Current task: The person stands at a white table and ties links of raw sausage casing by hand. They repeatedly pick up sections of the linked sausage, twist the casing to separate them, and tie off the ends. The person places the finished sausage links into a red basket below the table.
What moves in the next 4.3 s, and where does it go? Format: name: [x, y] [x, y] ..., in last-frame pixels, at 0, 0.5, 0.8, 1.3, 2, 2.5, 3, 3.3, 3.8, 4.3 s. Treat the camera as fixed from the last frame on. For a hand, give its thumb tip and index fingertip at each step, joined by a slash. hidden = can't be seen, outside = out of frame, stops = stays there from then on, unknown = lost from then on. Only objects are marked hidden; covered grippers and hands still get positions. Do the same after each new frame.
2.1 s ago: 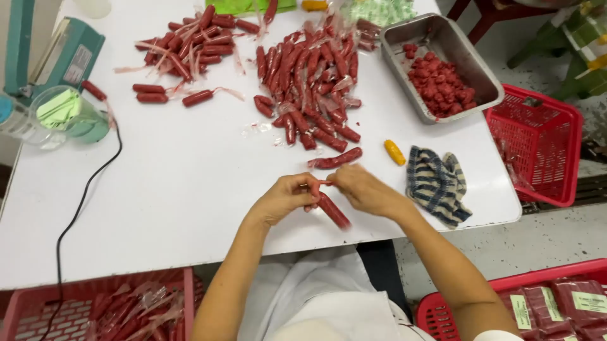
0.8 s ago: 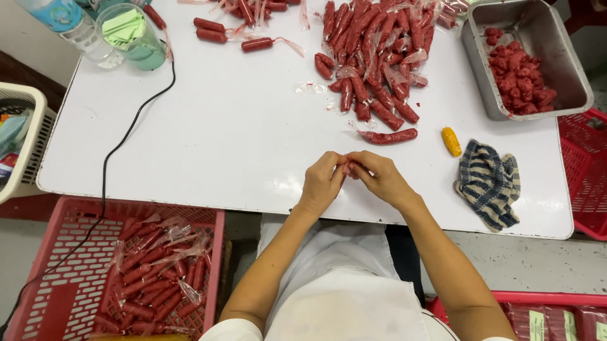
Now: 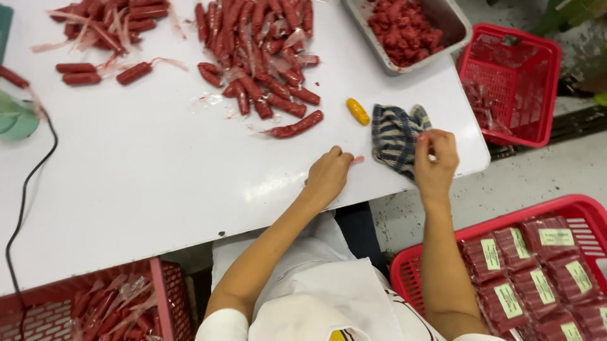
striped cloth: [396, 137] [410, 133] [404, 146] [415, 145] [403, 148] stops
red sausage in clear casing: [341, 165] [344, 157] [346, 158] [236, 207] hidden hidden hidden hidden hidden hidden
red sausage in clear casing: [296, 126] [296, 126] [296, 126] [296, 126] [310, 169] [268, 177] [318, 114] [360, 101] [326, 110] [290, 169]
left hand: [349, 163]/[349, 163] [354, 151]/[355, 150] [356, 155]/[356, 155] [245, 204]/[249, 204] [308, 154]/[312, 149] [263, 168]/[274, 178] [313, 118]/[316, 122] [383, 69]/[374, 75] [345, 78]/[342, 91] [286, 179]/[290, 176]
right hand: [423, 136]/[421, 137] [389, 140]/[379, 140] [365, 155]/[362, 150] [361, 130]/[360, 114] [319, 171]/[306, 162] [283, 150]/[276, 149] [315, 123]/[326, 124] [383, 69]/[390, 69] [424, 24]/[424, 15] [300, 155]/[290, 154]

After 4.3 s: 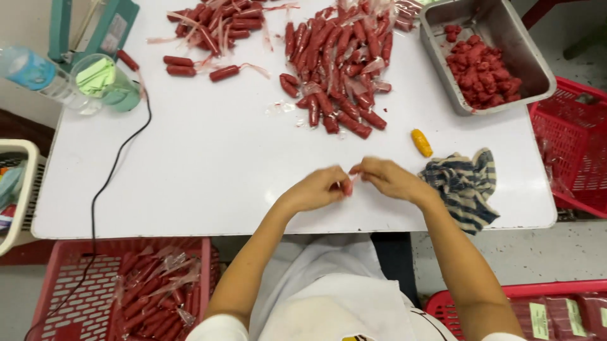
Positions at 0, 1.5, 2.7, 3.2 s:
red sausage in clear casing: [345, 187] [331, 202] [221, 226] hidden
bunch of red sausages: [341, 114] [341, 114] [341, 113] [348, 140]
left hand: [344, 196]/[348, 193] [324, 190]/[324, 191] [221, 228]/[223, 226] [283, 199]/[289, 193]
right hand: [363, 176]/[353, 173] [333, 188]/[327, 184] [297, 100]/[306, 89] [326, 160]/[326, 146]

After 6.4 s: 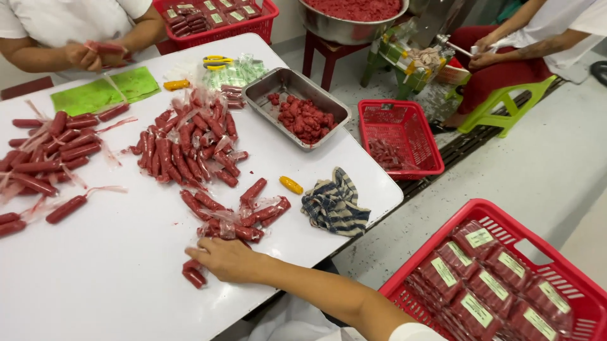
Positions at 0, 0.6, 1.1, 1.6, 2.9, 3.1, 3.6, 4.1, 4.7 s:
red sausage in clear casing: [193, 275] [211, 284] [249, 292] [217, 277] [241, 244] [193, 285] [210, 292] [226, 298] [208, 292]
left hand: [184, 335]/[135, 296] [222, 286]/[220, 261] [259, 246]/[264, 266] [225, 257]/[234, 249] [239, 241]/[244, 239] [215, 288]/[219, 287] [216, 290]/[213, 282] [216, 286]/[212, 286] [203, 292]/[202, 296]
right hand: [212, 260]/[196, 254] [243, 265]/[225, 264] [252, 225]/[255, 226] [227, 255]/[194, 241] [258, 196]/[249, 187] [230, 266]/[222, 267] [224, 288]/[224, 291] [223, 283]/[212, 274] [212, 288]/[201, 286]

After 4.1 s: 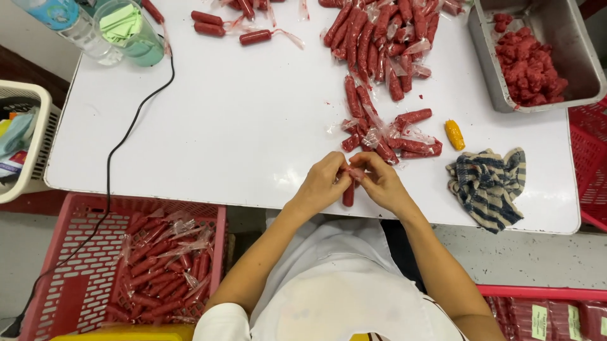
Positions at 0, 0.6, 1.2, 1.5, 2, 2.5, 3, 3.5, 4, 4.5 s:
striped cloth: [487, 187] [487, 187] [487, 187] [500, 171] [495, 170] [476, 183] stops
red sausage in clear casing: [349, 188] [337, 173] [405, 176] [428, 174] [434, 185] [200, 229] hidden hidden hidden hidden
red sausage in clear casing: hidden hidden hidden hidden hidden hidden [421, 132] [375, 192] [386, 142] [369, 186]
left hand: [346, 172]/[345, 171] [333, 169]/[332, 173] [417, 176]/[413, 175] [438, 180]/[435, 181] [444, 186]/[443, 187] [248, 197]/[240, 211] [429, 139]/[432, 123] [400, 160]/[394, 185] [369, 164]/[366, 158] [371, 173]/[370, 168]
right hand: [353, 174]/[350, 161] [342, 172]/[336, 165] [452, 174]/[464, 171] [485, 185]/[479, 179] [469, 174]/[472, 169] [403, 151]/[367, 132] [444, 131]/[438, 120] [381, 147]/[379, 148] [372, 170]/[373, 166] [384, 175]/[378, 178]

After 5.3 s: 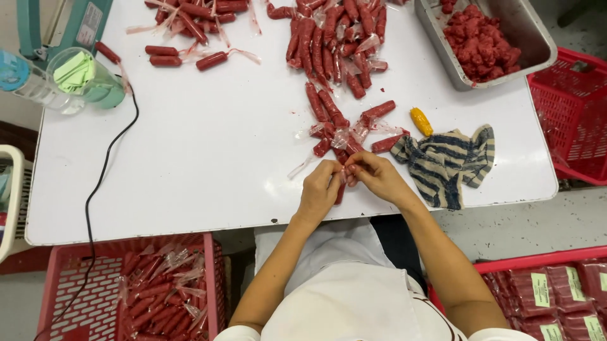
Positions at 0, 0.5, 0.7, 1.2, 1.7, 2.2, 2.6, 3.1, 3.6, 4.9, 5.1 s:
red sausage in clear casing: [341, 188] [353, 183] [364, 173] [236, 212] hidden hidden hidden hidden hidden hidden hidden
red sausage in clear casing: [322, 147] [322, 147] [322, 147] [317, 160] [332, 158] [330, 195] [323, 198] [346, 192] [329, 184] [327, 189] [348, 174]
left hand: [341, 171]/[340, 172] [358, 182]/[355, 180] [370, 175]/[370, 172] [245, 217]/[246, 216] [329, 152]/[329, 142] [338, 174]/[344, 187] [328, 174]/[331, 188] [344, 201]/[344, 200] [329, 180]/[328, 173] [335, 183]/[329, 185] [349, 177]/[348, 177]
right hand: [349, 171]/[344, 163] [358, 163]/[355, 165] [381, 159]/[378, 163] [312, 164]/[308, 154] [340, 124]/[331, 120] [361, 131]/[352, 129] [352, 123]/[348, 119] [361, 187]/[350, 186] [342, 180]/[332, 181] [334, 170]/[330, 170] [356, 161]/[353, 164]

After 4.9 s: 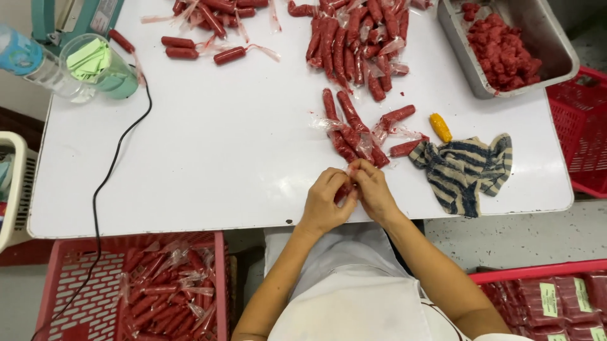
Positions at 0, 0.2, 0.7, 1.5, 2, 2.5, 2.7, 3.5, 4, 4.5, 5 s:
small yellow tool: [440, 127] [440, 127] [440, 127] [440, 127] [440, 127] [440, 127] [440, 127] [440, 127] [440, 127] [414, 146] [413, 155]
red sausage in clear casing: [343, 191] [365, 177] [222, 225] hidden hidden hidden hidden hidden hidden hidden hidden
red sausage in clear casing: [406, 148] [406, 148] [399, 150] [410, 184] [297, 163] [274, 187] [281, 191] [353, 168] [341, 157] [347, 145] [362, 147]
left hand: [355, 186]/[349, 188] [368, 180]/[366, 180] [232, 224]/[233, 228] [411, 177]/[415, 186] [318, 173]/[319, 172] [306, 182]/[309, 181] [315, 185]/[315, 184] [339, 135]/[336, 151] [317, 128]/[324, 137] [321, 122]/[327, 119] [334, 120]/[341, 118]
right hand: [350, 172]/[347, 173] [373, 164]/[370, 167] [400, 139]/[406, 131] [446, 124]/[435, 129] [328, 179]/[308, 163] [313, 189]/[299, 167] [325, 180]/[324, 177] outside/[600, 50] [490, 105]/[500, 110] [413, 156]/[407, 134] [412, 164]/[407, 143]

